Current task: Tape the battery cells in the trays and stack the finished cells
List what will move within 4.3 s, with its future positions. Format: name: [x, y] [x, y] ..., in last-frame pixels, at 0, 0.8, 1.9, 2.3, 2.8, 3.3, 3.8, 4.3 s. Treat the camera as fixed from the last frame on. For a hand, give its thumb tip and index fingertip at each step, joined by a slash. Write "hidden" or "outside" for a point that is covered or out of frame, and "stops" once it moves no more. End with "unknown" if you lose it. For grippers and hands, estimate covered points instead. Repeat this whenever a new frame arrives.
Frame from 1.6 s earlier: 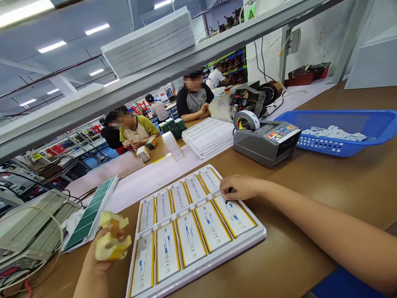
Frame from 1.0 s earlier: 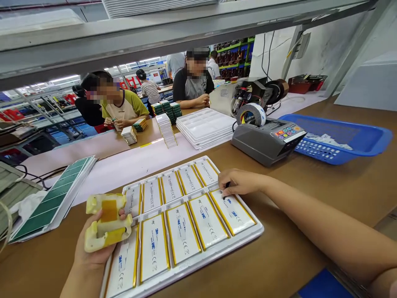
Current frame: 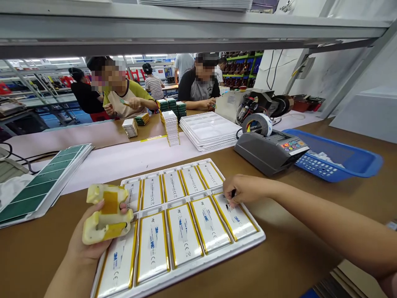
thin black pick tool: [233, 194] [211, 200] [188, 205] [186, 215] [159, 215] [159, 217] [161, 215] [162, 222]
white and blue 3M tape backing strips: [233, 212] [222, 220] [195, 227] [188, 242] [162, 240] [160, 241] [160, 238] [158, 247]
left hand: [110, 205]/[118, 197] [109, 206]/[117, 201] [107, 208]/[120, 205] [107, 208]/[117, 205] [104, 210]/[114, 207] stops
right hand: [233, 211]/[232, 205] [209, 216]/[211, 210] [185, 225]/[189, 216] [181, 238]/[187, 226] [154, 237]/[160, 226] [155, 235]/[161, 224] [155, 237]/[161, 228] [155, 241]/[162, 233]

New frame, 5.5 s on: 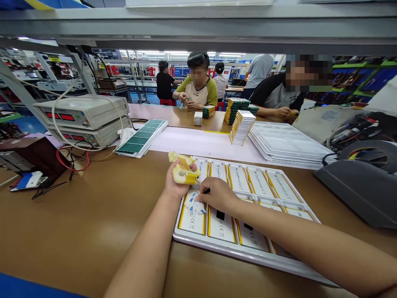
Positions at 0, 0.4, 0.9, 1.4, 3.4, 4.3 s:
thin black pick tool: [206, 191] [206, 191] [203, 199] [205, 190] hidden [308, 190]
white and blue 3M tape backing strips: [197, 206] [195, 205] [192, 215] [194, 206] hidden hidden
right hand: [197, 197]/[202, 196] [196, 200]/[201, 198] [193, 206]/[199, 204] [195, 200]/[200, 197] unknown

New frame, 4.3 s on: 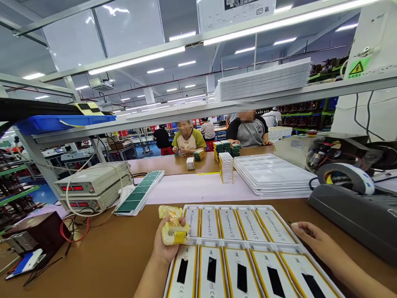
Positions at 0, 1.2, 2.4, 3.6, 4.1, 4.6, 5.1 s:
cream plastic jig with yellow tape: [174, 225] [177, 220] [178, 218] [179, 219] stops
thin black pick tool: [304, 231] [296, 224] [301, 221] [301, 222] [304, 224] [302, 224] [300, 222]
left hand: [170, 217]/[176, 214] [178, 215]/[181, 207] [180, 212]/[183, 210] [180, 213]/[183, 209] [181, 213]/[185, 212] stops
right hand: [293, 227]/[292, 230] [288, 222]/[286, 224] [291, 219]/[288, 219] [292, 220]/[290, 220] [294, 223]/[291, 222] stops

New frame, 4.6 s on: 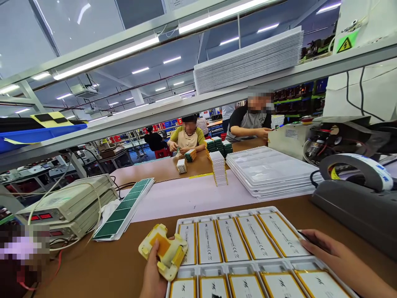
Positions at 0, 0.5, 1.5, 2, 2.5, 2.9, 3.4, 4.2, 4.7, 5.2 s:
cream plastic jig with yellow tape: [164, 250] [164, 250] [164, 251] [164, 251] [164, 250] [164, 251] [164, 252] [166, 250] [196, 261] [196, 260]
thin black pick tool: [310, 239] [307, 236] [306, 236] [307, 236] [308, 237] [308, 237] [307, 238] [341, 264] [373, 289] [375, 297]

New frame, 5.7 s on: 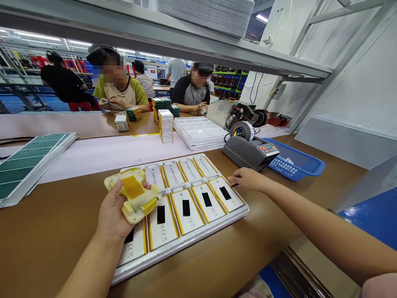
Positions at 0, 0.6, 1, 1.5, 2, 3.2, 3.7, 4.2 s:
cream plastic jig with yellow tape: [133, 194] [128, 202] [118, 215] [107, 210] [113, 202] [104, 218] [81, 223] [55, 215]
thin black pick tool: [234, 185] [222, 179] [214, 176] [206, 172] [210, 161] [128, 184] [206, 177] [201, 181]
yellow-edged battery cell with black tape: [226, 194] [168, 178] [122, 198] [109, 199] [115, 192] hidden hidden hidden
yellow-edged white battery cell: [205, 166] [205, 166] [205, 166] [205, 166] [205, 166] [106, 199] [85, 209] hidden
left hand: [125, 183]/[138, 175] [112, 187]/[137, 180] [95, 191]/[121, 180] [82, 193]/[108, 180] [87, 186]/[113, 175] [62, 201]/[102, 183] [83, 209]/[90, 197] [63, 206]/[54, 199]
right hand: [229, 179]/[234, 186] [172, 177]/[180, 178] [139, 185]/[146, 187] [207, 168]/[209, 174] [213, 160]/[213, 163] [115, 194]/[127, 188] [204, 171]/[206, 173] [201, 177]/[201, 177]

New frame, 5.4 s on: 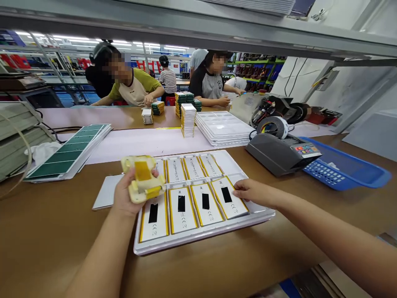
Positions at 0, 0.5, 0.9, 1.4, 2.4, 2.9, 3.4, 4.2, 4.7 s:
cream plastic jig with yellow tape: [143, 178] [145, 192] [146, 192] [145, 192] [131, 193] [94, 188] [110, 188] [105, 180] [142, 191]
thin black pick tool: hidden hidden [214, 161] [214, 167] [213, 185] [223, 201] [225, 201] hidden hidden
yellow-edged battery cell with black tape: [228, 197] [150, 173] [146, 178] [144, 179] hidden hidden hidden hidden hidden
yellow-edged white battery cell: [210, 166] [210, 166] [210, 166] [210, 166] [138, 175] [95, 180] hidden hidden [93, 199]
yellow-edged battery cell with black tape: [207, 204] [207, 204] [207, 204] [207, 204] [207, 204] [207, 204] [213, 204] [213, 195] [145, 174]
left hand: [135, 168]/[149, 163] [125, 170]/[150, 164] [121, 169]/[147, 163] [118, 171]/[145, 165] [101, 175]/[131, 165] [67, 179]/[86, 175] [120, 192]/[104, 180] [114, 177]/[98, 170] [121, 170]/[143, 162]
right hand: [234, 193]/[241, 197] [153, 172]/[158, 175] [214, 157]/[217, 156] [212, 161]/[219, 167] [212, 181]/[217, 183] [213, 199]/[220, 203] [210, 195]/[221, 200] [210, 187]/[222, 192] [142, 167]/[154, 172]

